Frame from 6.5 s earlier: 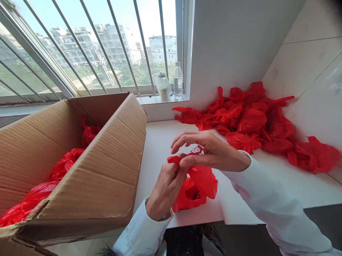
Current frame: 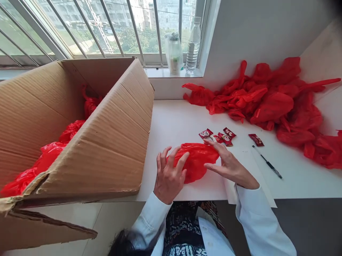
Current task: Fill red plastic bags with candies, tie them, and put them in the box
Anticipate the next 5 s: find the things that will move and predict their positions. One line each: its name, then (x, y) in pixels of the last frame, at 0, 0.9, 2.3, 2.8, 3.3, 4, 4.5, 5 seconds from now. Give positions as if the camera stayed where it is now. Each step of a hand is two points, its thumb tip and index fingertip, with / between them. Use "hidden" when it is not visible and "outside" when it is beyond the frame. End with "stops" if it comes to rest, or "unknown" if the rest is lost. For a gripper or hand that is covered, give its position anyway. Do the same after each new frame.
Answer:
red plastic bag of candies: (193, 161) (195, 167) (194, 168) (186, 170) (182, 162) (186, 161) (185, 160) (189, 163)
yellow and red snack packet: hidden hidden hidden (179, 172) (180, 162) (177, 162) (178, 160) (179, 164)
left hand: (183, 168)/(187, 153) (186, 170)/(191, 169) (196, 173)/(200, 175) (176, 181)/(175, 179) (177, 174)/(174, 154) (174, 173)/(173, 151) (175, 165)/(174, 154) (178, 167)/(179, 163)
right hand: (205, 164)/(203, 142) (210, 163)/(204, 164) (204, 178)/(208, 178) (206, 175)/(207, 163) (193, 153)/(189, 153) (217, 132)/(219, 132) (198, 158)/(193, 156) (205, 170)/(200, 162)

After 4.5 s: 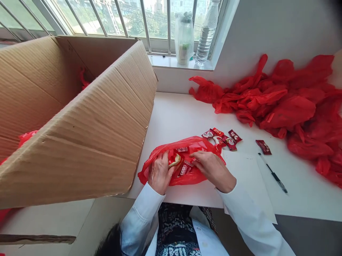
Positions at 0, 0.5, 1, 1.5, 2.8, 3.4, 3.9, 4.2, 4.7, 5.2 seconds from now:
red plastic bag of candies: (183, 161) (187, 165) (188, 161) (188, 163) (189, 168) (188, 167) (189, 167) (193, 166) (203, 190) (206, 173)
yellow and red snack packet: (175, 160) (176, 165) (179, 178) (175, 168) hidden hidden hidden hidden hidden hidden
left hand: (171, 166)/(171, 153) (175, 168)/(176, 164) (173, 180)/(181, 170) (168, 171)/(172, 168) (180, 164)/(186, 164) (183, 169)/(188, 166) (159, 184)/(166, 163) (149, 188)/(166, 165) (184, 155)/(151, 90) (189, 168)/(160, 132)
right hand: (197, 161)/(192, 158) (203, 175)/(199, 165) (188, 179)/(183, 178) (196, 182)/(189, 174) (201, 191)/(197, 199) (201, 192)/(196, 198) (224, 169)/(223, 154) (243, 160)/(233, 157) (256, 122)/(253, 122) (251, 135)/(244, 136)

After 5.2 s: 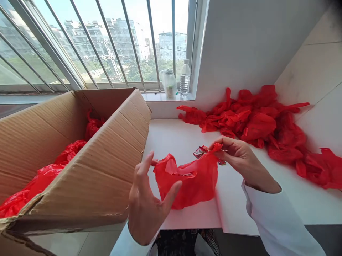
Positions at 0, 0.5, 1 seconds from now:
red plastic bag of candies: (186, 181) (196, 184) (188, 188)
left hand: (177, 180)/(152, 154) (186, 152)/(188, 155) (194, 167)/(184, 183)
right hand: (213, 149)/(212, 151) (211, 161)/(206, 164) (188, 175)/(179, 170)

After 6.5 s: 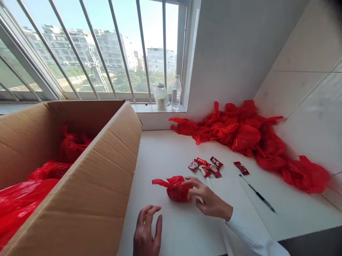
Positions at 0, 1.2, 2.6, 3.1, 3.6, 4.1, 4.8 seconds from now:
red plastic bag of candies: (178, 189) (180, 213) (187, 214) (186, 215) (193, 224) (191, 231) (183, 216)
left hand: (162, 215)/(164, 208) (168, 214)/(167, 217) (162, 232)/(168, 234) (166, 254)/(180, 247) outside/(182, 253) (177, 251)/(185, 234) (174, 214)/(171, 203)
right hand: (199, 203)/(188, 203) (193, 203)/(192, 206) (210, 192)/(209, 187) (211, 220)/(192, 216) (214, 238)/(222, 241) (209, 237)/(203, 213) (197, 215)/(188, 203)

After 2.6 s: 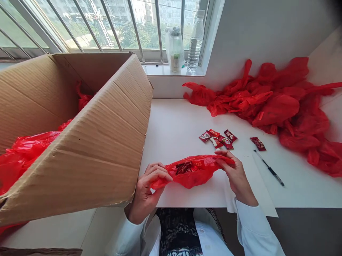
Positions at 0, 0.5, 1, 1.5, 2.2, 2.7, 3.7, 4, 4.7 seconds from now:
red plastic bag of candies: (191, 171) (190, 171) (196, 179) (193, 184) (187, 172) (187, 172) (190, 174) (193, 174) (185, 170)
red wrapped candy: hidden hidden hidden hidden hidden hidden (197, 168) (199, 168) (222, 140)
dark red candy packet with white label: hidden hidden hidden hidden hidden hidden hidden (183, 169) (190, 161)
left hand: (168, 180)/(173, 183) (170, 195)/(183, 193) (182, 205)/(185, 198) (180, 194)/(188, 185) (179, 170)/(177, 161) (167, 176)/(175, 171) (169, 181)/(178, 170) (179, 177)/(184, 163) (188, 166)/(192, 153)
right hand: (217, 157)/(216, 153) (214, 179)/(196, 174) (214, 191)/(220, 194) (208, 189)/(205, 173) (200, 173)/(192, 163) (200, 165)/(199, 168) (208, 172)/(206, 168) (207, 169)/(205, 168) (224, 141)/(226, 139)

